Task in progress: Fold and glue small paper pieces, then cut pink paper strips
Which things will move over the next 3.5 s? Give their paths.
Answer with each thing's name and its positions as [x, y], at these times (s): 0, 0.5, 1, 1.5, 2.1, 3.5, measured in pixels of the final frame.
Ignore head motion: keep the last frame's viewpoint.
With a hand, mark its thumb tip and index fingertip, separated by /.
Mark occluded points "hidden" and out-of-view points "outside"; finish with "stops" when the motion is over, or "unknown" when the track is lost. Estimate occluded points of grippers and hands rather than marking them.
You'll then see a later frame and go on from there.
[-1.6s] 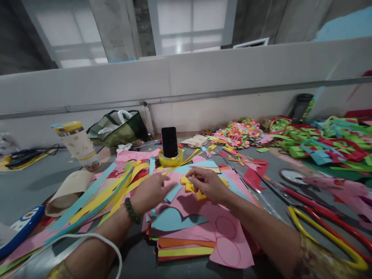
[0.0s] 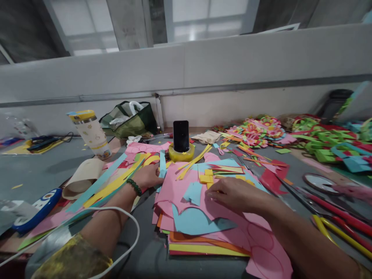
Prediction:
long blue paper strip: [163, 164] [163, 164] [163, 164] [163, 164] [163, 164] [153, 172]
left hand: [163, 180]/[157, 178] [164, 174]/[162, 172] [158, 160]/[163, 163] [165, 164]/[165, 163] [171, 170]/[169, 166] [162, 167]/[159, 167]

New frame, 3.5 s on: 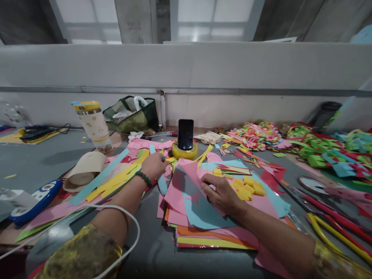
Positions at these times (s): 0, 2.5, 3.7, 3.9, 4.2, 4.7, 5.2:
stack of short blue paper strips: hidden [176, 166] [187, 174] [190, 184] [195, 184] [182, 168] [182, 172]
left hand: [167, 163]/[163, 164] [189, 173]/[180, 177] [197, 177]/[194, 185] [201, 183]/[195, 194] [204, 181]/[201, 194] [185, 167]/[188, 175] [190, 174]/[192, 176]
right hand: [202, 183]/[206, 191] [237, 165]/[231, 164] [207, 167]/[203, 159] [201, 175]/[194, 164] [203, 174]/[196, 168] [216, 179]/[210, 179] [200, 199]/[206, 185]

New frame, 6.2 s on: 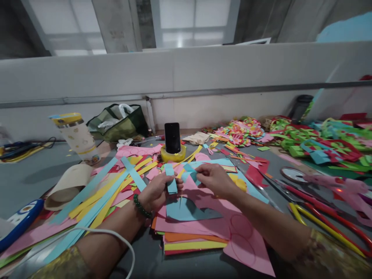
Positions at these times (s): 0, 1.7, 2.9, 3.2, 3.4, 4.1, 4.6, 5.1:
stack of short blue paper strips: [171, 179] [170, 182] [175, 195] [171, 195] [167, 195] [175, 196] [177, 194] [179, 193]
small blue paper piece: hidden hidden hidden [183, 184] [183, 182] [192, 182] [229, 218] [230, 214]
left hand: [176, 177]/[176, 175] [177, 187]/[174, 195] [188, 186]/[191, 196] [181, 187]/[186, 196] [180, 190]/[184, 194] [188, 185]/[190, 185] [222, 224]/[232, 215] [219, 237]/[232, 225]
right hand: [197, 176]/[194, 178] [226, 219]/[223, 223] [187, 179]/[184, 174] [189, 178]/[188, 175] [193, 175]/[193, 172] [198, 176]/[198, 168] [242, 209]/[237, 196] [361, 202]/[361, 209]

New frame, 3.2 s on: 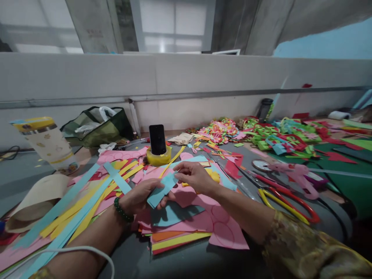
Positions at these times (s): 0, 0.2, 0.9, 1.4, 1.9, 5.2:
stack of short blue paper strips: [158, 195] [154, 195] [162, 194] [163, 192] stops
small blue paper piece: [169, 182] [169, 181] [177, 179] [210, 207] [211, 204] [207, 207]
left hand: [167, 185]/[172, 194] [166, 188]/[169, 191] [173, 183]/[175, 182] [205, 214]/[212, 204] [203, 226]/[214, 214] [200, 218]/[206, 218]
right hand: [174, 176]/[173, 173] [178, 173]/[178, 170] [182, 173]/[182, 165] [219, 197]/[216, 187] [303, 181]/[305, 186] unknown

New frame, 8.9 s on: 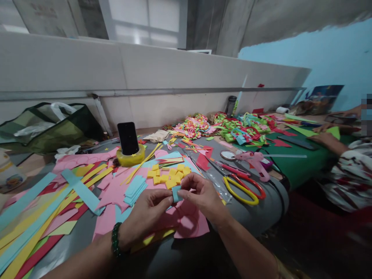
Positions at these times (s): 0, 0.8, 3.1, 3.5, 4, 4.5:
small blue paper piece: [177, 194] [175, 200] [180, 177] stops
small blue paper piece: hidden hidden hidden hidden [142, 172] [169, 201]
left hand: [178, 198]/[181, 207] [177, 196]/[175, 199] [154, 168]/[145, 168] [139, 186]/[129, 189] [145, 180]/[140, 174] [169, 207]/[170, 212]

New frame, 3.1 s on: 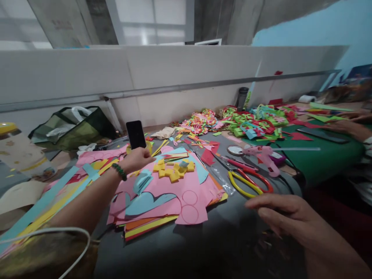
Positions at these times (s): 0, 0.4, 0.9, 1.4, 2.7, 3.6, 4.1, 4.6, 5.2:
pink hot glue gun: [263, 156] [263, 156] [263, 156] hidden [192, 180] [198, 179] [201, 175] [252, 149] [256, 155]
small blue paper piece: hidden hidden [146, 166] [173, 192] [170, 191] [170, 191] [166, 186] [157, 175] [153, 173]
left hand: [158, 162]/[151, 162] [145, 178]/[137, 181] [149, 172]/[145, 167] [172, 197]/[174, 202] [171, 196]/[174, 200] [166, 192]/[172, 182] [170, 187]/[165, 191] [160, 177]/[157, 179] [158, 175]/[152, 175]

